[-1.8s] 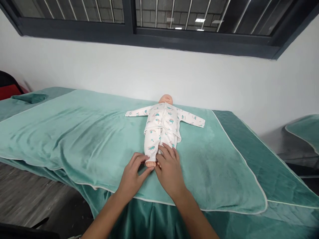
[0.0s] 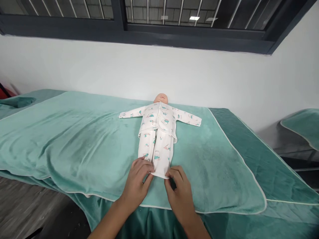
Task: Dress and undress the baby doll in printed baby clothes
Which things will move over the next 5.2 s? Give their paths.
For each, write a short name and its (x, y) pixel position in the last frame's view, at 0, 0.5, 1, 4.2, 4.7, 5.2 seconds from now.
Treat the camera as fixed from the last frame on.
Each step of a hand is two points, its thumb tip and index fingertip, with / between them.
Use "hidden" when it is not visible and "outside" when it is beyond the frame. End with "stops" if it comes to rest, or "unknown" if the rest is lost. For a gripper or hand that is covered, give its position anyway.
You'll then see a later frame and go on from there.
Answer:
left hand: (152, 170)/(155, 172) (145, 172)/(146, 165) (142, 175)/(150, 175) unknown

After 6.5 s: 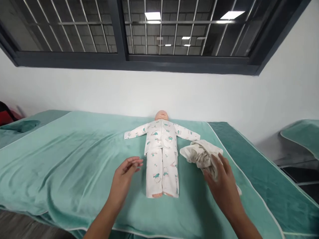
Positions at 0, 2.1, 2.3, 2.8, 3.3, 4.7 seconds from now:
white baby shirt with teal prints: (161, 134) (162, 140) stops
left hand: (138, 160)/(140, 157) (161, 123)/(164, 124) (161, 123)/(163, 121) (161, 123)/(163, 122) (161, 123)/(164, 121) (162, 124)/(164, 127)

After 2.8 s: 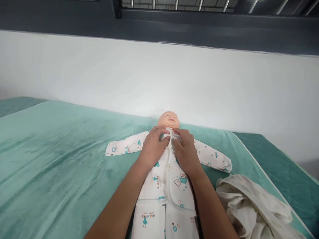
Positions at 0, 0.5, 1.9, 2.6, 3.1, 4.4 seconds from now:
left hand: (168, 136)/(171, 134) (168, 136)/(172, 132) (169, 141)/(173, 146) (164, 151)/(167, 148) (165, 150)/(168, 144) (170, 151)/(172, 149)
right hand: (178, 140)/(172, 131) (176, 141)/(169, 127) (184, 142)/(177, 141) (177, 147)/(168, 135) (178, 146)/(164, 136) (178, 144)/(169, 144)

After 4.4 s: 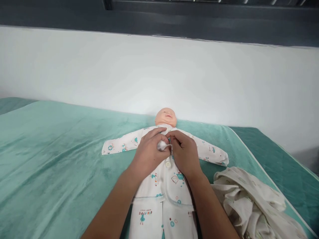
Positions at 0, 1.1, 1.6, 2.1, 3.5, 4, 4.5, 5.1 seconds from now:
white baby shirt with teal prints: (164, 171) (164, 174) (159, 174) (199, 165) (133, 169) (136, 165) (140, 163) (137, 166)
baby doll: (164, 177) (164, 177) (164, 177) (164, 177) (164, 177) (159, 155) (166, 154) (161, 153)
left hand: (167, 147)/(169, 145) (164, 166)/(164, 164) (166, 165)/(167, 162) (125, 140)/(123, 139) (131, 134)/(137, 128) (128, 134)/(131, 131) (126, 133)/(131, 130) (127, 136)/(133, 131)
right hand: (175, 139)/(166, 140) (167, 147)/(164, 157) (162, 147)/(154, 151) (202, 143)/(202, 150) (145, 134)/(143, 128) (148, 137)/(145, 135) (143, 134)/(143, 132) (137, 134)/(136, 131)

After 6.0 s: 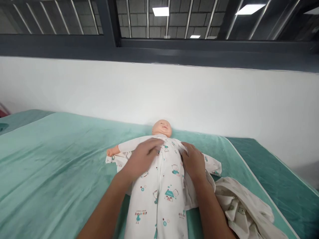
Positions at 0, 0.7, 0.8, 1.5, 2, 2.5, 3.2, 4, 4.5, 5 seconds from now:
white baby shirt with teal prints: (190, 186) (191, 177) (190, 177) (182, 176) (183, 178) (182, 164) stops
white baby pants with teal prints: (159, 196) (159, 196) (159, 196) (159, 196) (159, 196) (159, 196) (152, 203) (150, 204) (150, 230) (151, 226)
baby doll: (162, 167) (159, 169) (157, 169) (144, 164) (149, 167) (152, 168) (150, 163) stops
left hand: (156, 148)/(164, 143) (183, 154)/(184, 152) (181, 154)/(183, 150) (160, 142)/(169, 137) (173, 146)/(178, 142) (156, 139)/(157, 139) (158, 142)/(154, 154) (136, 172)/(132, 175) (127, 174)/(125, 180) (131, 204)/(125, 191)
right hand: (187, 151)/(182, 143) (193, 150)/(189, 145) (195, 150)/(189, 145) (198, 150)/(196, 144) (205, 147)/(205, 144) (185, 143)/(183, 138) (156, 155)/(161, 154) (165, 182)/(175, 179) (167, 177)/(176, 184) (159, 220)/(164, 203)

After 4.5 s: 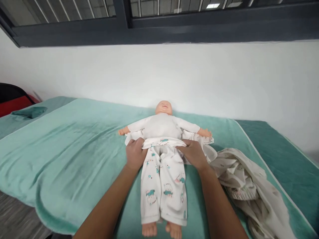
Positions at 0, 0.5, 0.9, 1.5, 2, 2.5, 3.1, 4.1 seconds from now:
white baby pants with teal prints: (163, 181) (161, 185) (155, 191) (150, 214) (152, 238) hidden hidden hidden
left hand: (145, 143)/(143, 146) (150, 159)/(144, 152) (140, 165)/(137, 162) (144, 218)/(142, 185) (140, 220)/(141, 199) unknown
right hand: (177, 144)/(184, 150) (171, 169)/(174, 162) (175, 175)/(179, 176) (162, 235)/(173, 205) (167, 235)/(178, 231) unknown

